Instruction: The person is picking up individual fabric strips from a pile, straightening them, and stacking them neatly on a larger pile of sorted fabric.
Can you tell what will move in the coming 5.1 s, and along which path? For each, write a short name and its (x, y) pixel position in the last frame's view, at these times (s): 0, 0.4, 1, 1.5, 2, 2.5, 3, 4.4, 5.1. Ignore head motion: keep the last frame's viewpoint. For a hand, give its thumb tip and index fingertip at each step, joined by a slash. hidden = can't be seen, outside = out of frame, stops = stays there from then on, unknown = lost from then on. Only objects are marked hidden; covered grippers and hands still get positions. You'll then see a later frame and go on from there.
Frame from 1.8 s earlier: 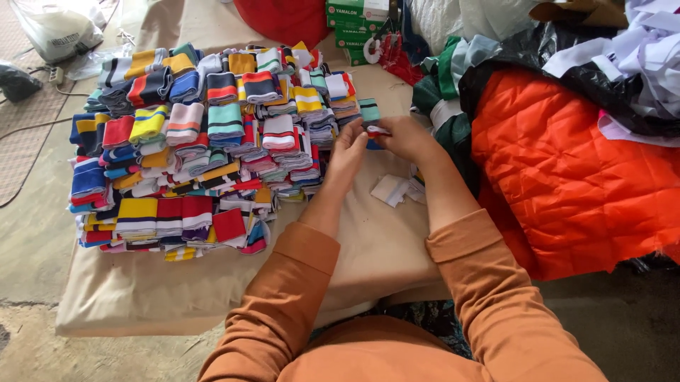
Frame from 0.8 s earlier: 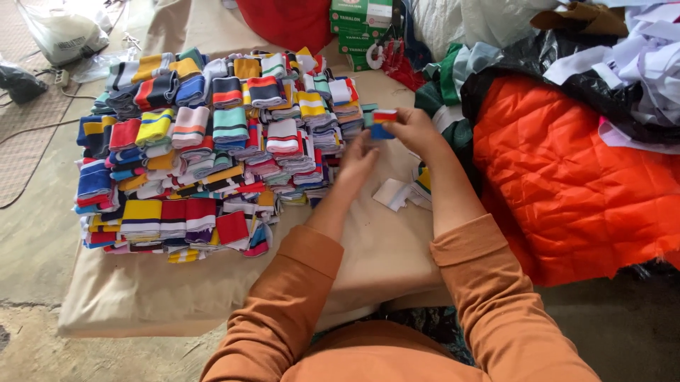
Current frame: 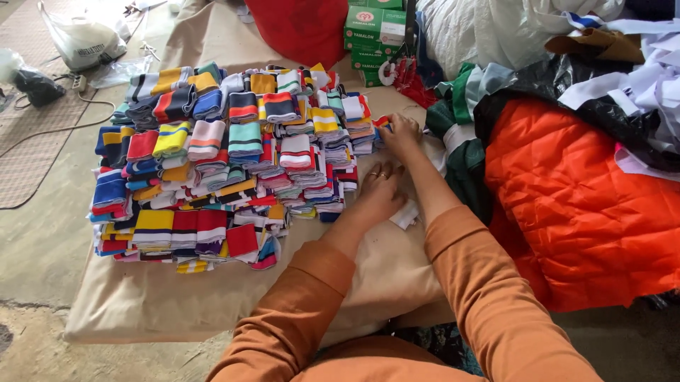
yellow and white strip with green stripe: (405, 213) (406, 211) (418, 202) (394, 173) (385, 165) (413, 153) (407, 197) (416, 170) (431, 193)
left hand: (407, 197)/(403, 167) (402, 195)/(401, 168) (406, 192)/(415, 183) (387, 165)/(394, 170) (363, 149)/(369, 139) (375, 151)/(397, 152) (390, 172)/(393, 153) (401, 192)/(415, 166) (418, 186)/(420, 193)
right hand: (379, 127)/(385, 120) (387, 116)/(395, 104) (415, 123)/(405, 115) (419, 159)/(418, 159) (390, 163)/(381, 163) (444, 116)/(437, 122) (407, 155)/(403, 161) (448, 113)/(441, 122) (449, 115)/(449, 126)

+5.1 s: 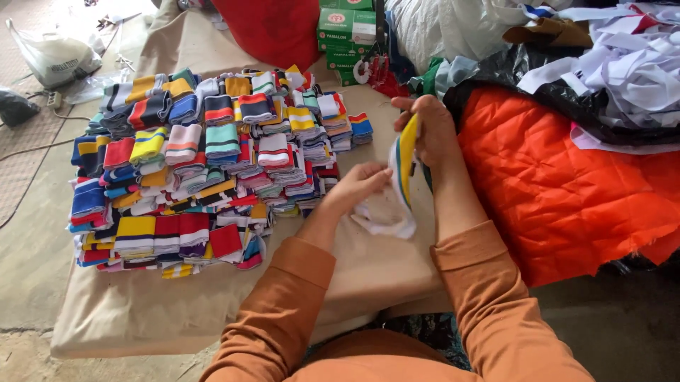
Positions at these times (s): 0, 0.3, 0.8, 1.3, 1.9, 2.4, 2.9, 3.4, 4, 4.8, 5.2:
blue strip with yellow and red stripes: (360, 125) (360, 125) (360, 125) (360, 125) (360, 125) (358, 126) (377, 127) (400, 128) (357, 154) stops
yellow and white strip with green stripe: (402, 173) (393, 189) (369, 185) (384, 178) (389, 208) (387, 213) (387, 208) (390, 212) (377, 197) (384, 214) (393, 225)
red strip with black stripe: hidden hidden hidden hidden hidden hidden (374, 127) hidden hidden (404, 197) (404, 197)
small white fabric strip: hidden hidden hidden hidden hidden hidden (359, 127) (359, 127) (357, 129) (383, 139) hidden
left hand: (394, 171)/(397, 178) (390, 165)/(385, 172) (354, 140)/(357, 136) (389, 173)/(393, 175) (399, 208)/(402, 210) (399, 211)/(396, 216) (401, 208)/(399, 214) (405, 210)/(404, 215) (374, 165)/(372, 166) (396, 209)/(397, 206) (404, 231)/(404, 235)
right hand: (417, 101)/(417, 111) (360, 141)/(361, 143) (379, 119)/(369, 151) (380, 117)/(382, 123) (381, 131)/(381, 121) (360, 140)/(353, 120) (390, 107)/(388, 119) (408, 94)/(401, 107) (366, 152)/(362, 140) (391, 115)/(389, 112) (374, 166)/(366, 157)

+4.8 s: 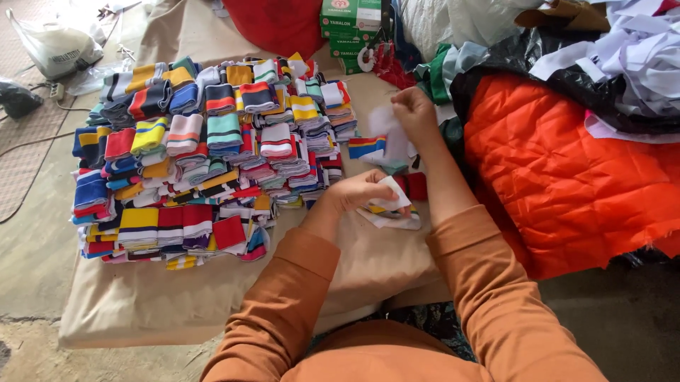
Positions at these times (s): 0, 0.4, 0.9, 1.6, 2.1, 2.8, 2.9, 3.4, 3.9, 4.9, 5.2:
blue strip with yellow and red stripes: (367, 147) (365, 148) (401, 143) (402, 124) (399, 129) (396, 135) (396, 135) hidden hidden hidden hidden
yellow and white strip with green stripe: (390, 206) (400, 216) (400, 218) (396, 217) (395, 217) (374, 184) (373, 187) (379, 187) (375, 188) (374, 180) (374, 179)
mint green strip with black stripe: (394, 169) (394, 169) (394, 169) (394, 169) (365, 154) (376, 129) (376, 129) (376, 129) (376, 129) hidden hidden
red strip with black stripe: (411, 186) (411, 186) (411, 186) (411, 186) (411, 186) (411, 186) (416, 197) (407, 140) (405, 192) stops
left hand: (403, 201)/(403, 198) (410, 222)/(410, 227) (411, 222)/(410, 226) (408, 209)/(407, 224) (407, 213)/(407, 220) (364, 147)/(361, 134) (365, 147)/(365, 134) (363, 138)/(367, 134) (368, 143)/(370, 138) (369, 138)/(372, 138) (364, 136)/(369, 142)
right hand: (398, 104)/(395, 101) (379, 157)/(371, 148) (402, 119)/(390, 110) (424, 90)/(421, 91) (378, 154)/(372, 150) (394, 187)/(395, 174) (394, 198)/(397, 182) (406, 97)/(410, 104) (373, 105)/(374, 149) (365, 129)/(364, 123) (363, 131)/(360, 123)

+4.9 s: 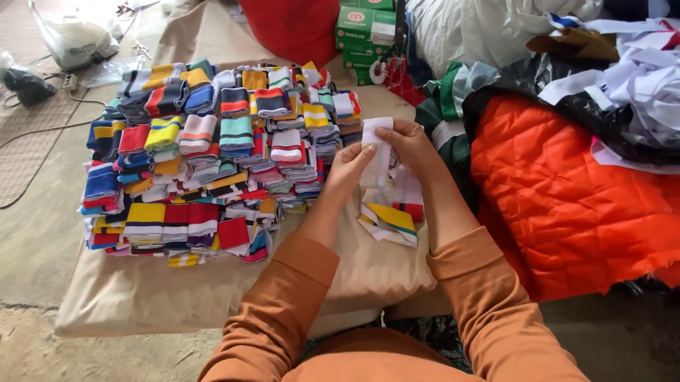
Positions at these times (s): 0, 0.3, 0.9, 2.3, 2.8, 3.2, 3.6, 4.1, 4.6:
left hand: (377, 145)/(379, 145) (371, 142)/(376, 148) (360, 134)/(368, 144) (374, 140)/(381, 146) (365, 140)/(369, 146) (349, 140)/(362, 139) (356, 139)/(361, 135) (362, 134)/(363, 123) (387, 155)/(390, 149)
right hand: (374, 135)/(373, 130) (372, 137)/(369, 129) (379, 145)/(357, 134) (374, 124)/(374, 122) (368, 137)/(366, 130) (368, 150)/(362, 142) (370, 149)/(362, 139) (378, 127)/(369, 124) (379, 118)/(378, 120)

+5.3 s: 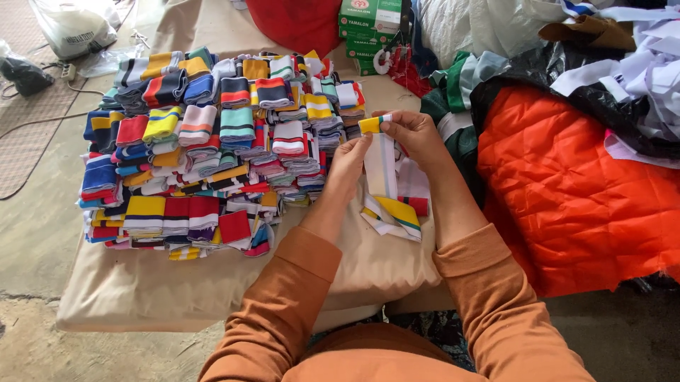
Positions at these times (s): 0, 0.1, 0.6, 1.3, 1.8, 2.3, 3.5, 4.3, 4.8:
left hand: (369, 129)/(375, 139) (367, 129)/(373, 138) (355, 132)/(365, 134) (366, 134)/(370, 128) (360, 135)/(363, 126) (370, 132)/(371, 119) (375, 139)/(380, 143) stops
right hand: (375, 124)/(373, 123) (376, 127)/(373, 125) (378, 142)/(371, 133) (384, 142)/(376, 131) (382, 143)/(371, 131) (378, 126)/(371, 128) (372, 128)/(372, 131) (369, 130)/(368, 128) (375, 128)/(372, 125)

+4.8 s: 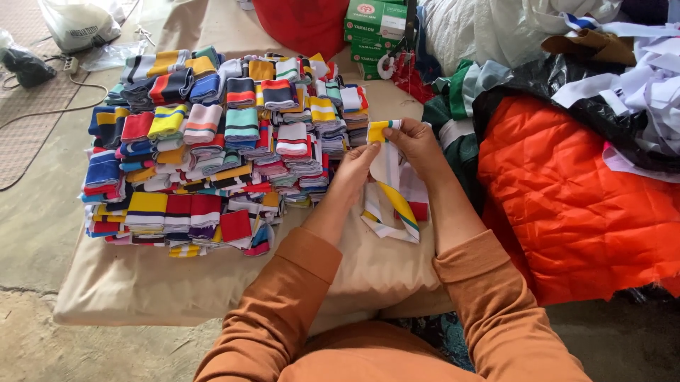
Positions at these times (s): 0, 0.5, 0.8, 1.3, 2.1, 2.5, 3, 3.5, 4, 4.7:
yellow and white strip with green stripe: (388, 181) (386, 177) (384, 172) (386, 173) (391, 146) (395, 138) (413, 156) (413, 143) (389, 156) (377, 163)
left hand: (376, 140)/(382, 150) (354, 129)/(371, 138) (364, 133)/(369, 130) (369, 134)/(371, 128) (382, 154)/(384, 140) (381, 149)/(388, 136) (374, 177)/(411, 171) (401, 174)/(405, 161) (386, 142)/(393, 143) (371, 134)/(378, 142)
right hand: (381, 131)/(378, 128) (381, 145)/(371, 134) (398, 119)/(382, 106) (377, 130)/(373, 127) (415, 110)/(406, 103) (430, 101)/(418, 91) (453, 93)/(438, 82) (441, 95)/(432, 90) (402, 110)/(394, 115) (380, 130)/(376, 129)

